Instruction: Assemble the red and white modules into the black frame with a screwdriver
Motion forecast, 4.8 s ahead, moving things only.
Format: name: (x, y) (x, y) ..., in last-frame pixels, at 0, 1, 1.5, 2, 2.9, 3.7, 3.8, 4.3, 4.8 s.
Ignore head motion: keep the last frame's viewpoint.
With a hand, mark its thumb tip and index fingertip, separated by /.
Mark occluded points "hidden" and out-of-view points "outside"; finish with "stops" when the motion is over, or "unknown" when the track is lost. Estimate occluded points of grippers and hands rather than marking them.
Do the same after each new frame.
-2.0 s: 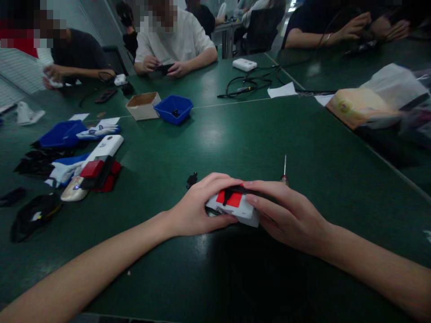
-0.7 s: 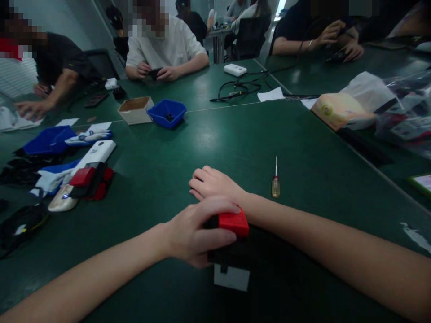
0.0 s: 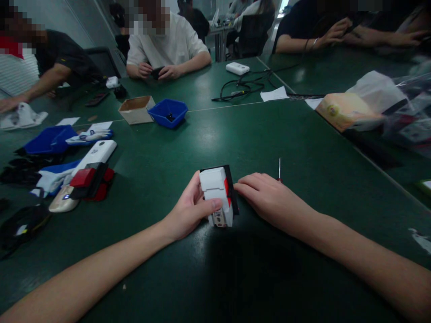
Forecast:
white and red module assembly in black frame: (218, 195) (216, 186) (220, 188) stops
left hand: (224, 204)/(218, 181) (237, 216)/(217, 171) (239, 216)/(217, 169) (239, 222)/(219, 169) (237, 216)/(219, 170) (236, 215)/(221, 174) (235, 215)/(221, 174) (234, 211)/(219, 175) (232, 206)/(219, 174)
right hand: (244, 193)/(233, 190) (236, 206)/(234, 201) (238, 207)/(231, 206) (238, 209)/(231, 212) (240, 206)/(230, 207) (240, 206)/(229, 207) (239, 207)/(231, 208) (236, 203)/(234, 202) (236, 203)/(233, 206)

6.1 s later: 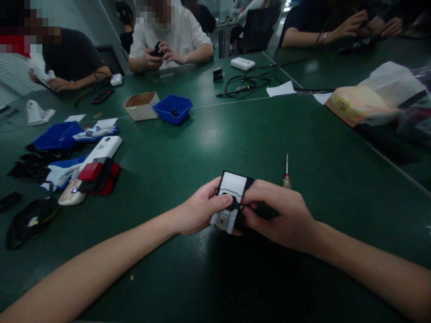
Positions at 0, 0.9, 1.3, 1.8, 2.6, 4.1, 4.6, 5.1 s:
white and red module assembly in black frame: (232, 201) (226, 192) (216, 180) (206, 173) (208, 173) (214, 175) stops
small black bracket: (234, 203) (228, 198) (219, 185) (210, 176) (212, 176) (217, 179) stops
screwdriver with amber handle: (287, 175) (287, 175) (268, 171) (259, 186) (260, 192) (263, 208) (266, 202) (265, 201)
left hand: (235, 198)/(238, 189) (241, 202)/(232, 179) (229, 186)/(218, 168) (221, 173)/(209, 163) (222, 174)/(210, 164) (224, 181)/(213, 163) stops
right hand: (246, 207)/(242, 209) (245, 205)/(239, 200) (278, 184)/(269, 175) (283, 212)/(259, 206) (287, 223)/(262, 216) (278, 215)/(259, 209) (281, 212)/(265, 201) (282, 215)/(260, 204)

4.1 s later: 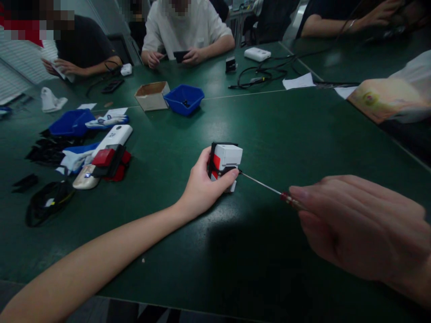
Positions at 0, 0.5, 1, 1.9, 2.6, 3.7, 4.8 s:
screwdriver with amber handle: (286, 197) (290, 191) (290, 189) (297, 189) (293, 189) (309, 190) (274, 208)
right hand: (299, 206)/(279, 198) (304, 202)/(287, 191) (304, 205)/(282, 193) (297, 205)/(281, 195) (299, 206)/(281, 197) (295, 213)/(283, 197) (285, 237)/(267, 226)

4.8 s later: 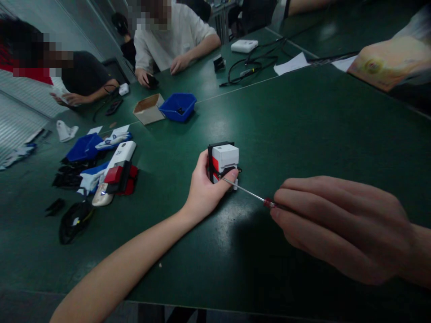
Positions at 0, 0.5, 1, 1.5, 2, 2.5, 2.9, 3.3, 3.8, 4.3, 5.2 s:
white and red module assembly in black frame: (224, 163) (224, 163) (224, 163) (224, 163) (223, 162) (222, 162) (222, 162) (222, 162) (222, 162) (222, 162) (203, 152)
small black bracket: (230, 170) (230, 169) (231, 170) (230, 168) (228, 168) (228, 167) (228, 168) (228, 167) (228, 167) (229, 168) (208, 157)
screwdriver with amber handle: (268, 203) (265, 205) (265, 203) (262, 206) (267, 195) (268, 193) (268, 195) (264, 198) (266, 197) (268, 198) (261, 171)
left hand: (239, 172)/(224, 155) (240, 172)/(223, 155) (240, 173)/(223, 155) (239, 171)/(222, 154) (238, 170)/(222, 153) (238, 170)/(222, 153) (238, 170)/(222, 153) (237, 170)/(222, 153) (237, 170)/(222, 153) (239, 171)/(222, 154) (213, 156)/(201, 141)
right hand: (288, 229)/(269, 221) (283, 228)/(265, 220) (278, 223)/(263, 219) (279, 221)/(262, 219) (276, 208)/(274, 201) (277, 207)/(277, 198) (278, 206)/(278, 203) (284, 213)/(270, 209) (281, 212)/(271, 206) (280, 212)/(275, 206) (260, 178)/(257, 180)

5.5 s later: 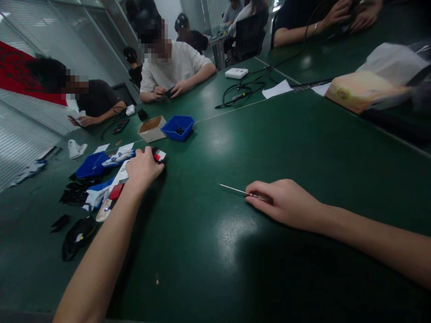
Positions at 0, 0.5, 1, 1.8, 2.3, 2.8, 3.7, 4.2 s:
screwdriver with amber handle: (248, 194) (250, 194) (254, 187) (257, 189) (256, 189) (261, 181) (250, 209) (266, 198)
black rectangular frame: hidden hidden hidden (132, 185) (135, 185) (159, 195) (237, 225) (251, 206)
left hand: (164, 161)/(152, 150) (162, 155)/(149, 146) (149, 157)/(133, 153) (143, 181)/(130, 180) (139, 176)/(127, 178) unknown
right hand: (249, 199)/(246, 199) (249, 199)/(247, 199) (252, 191)/(251, 193) (254, 194)/(252, 195) (254, 195)/(253, 196) (258, 186)/(256, 187) (243, 215)/(232, 209) (260, 204)/(255, 204)

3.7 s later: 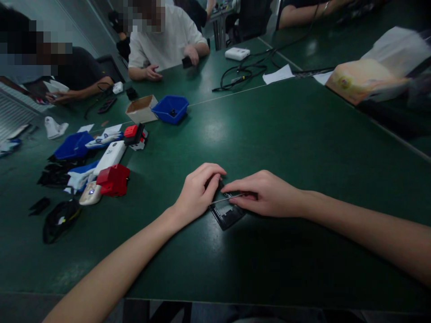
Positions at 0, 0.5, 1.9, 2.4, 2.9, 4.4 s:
screwdriver with amber handle: (240, 195) (256, 184) (250, 179) (249, 174) (251, 173) (255, 171)
black rectangular frame: (226, 208) (241, 190) (244, 183) stops
red module: (113, 180) (113, 180) (192, 175) (215, 180) (220, 182) (222, 183)
left hand: (219, 176)/(226, 177) (159, 154)/(155, 147) (201, 180)/(195, 156) (219, 201)/(215, 160) (225, 206)/(217, 161) (228, 207)/(222, 164)
right hand: (233, 200)/(222, 195) (251, 189)/(246, 189) (249, 183)/(242, 184) (248, 177)/(241, 177) (248, 176)/(243, 178) (248, 175)/(248, 180)

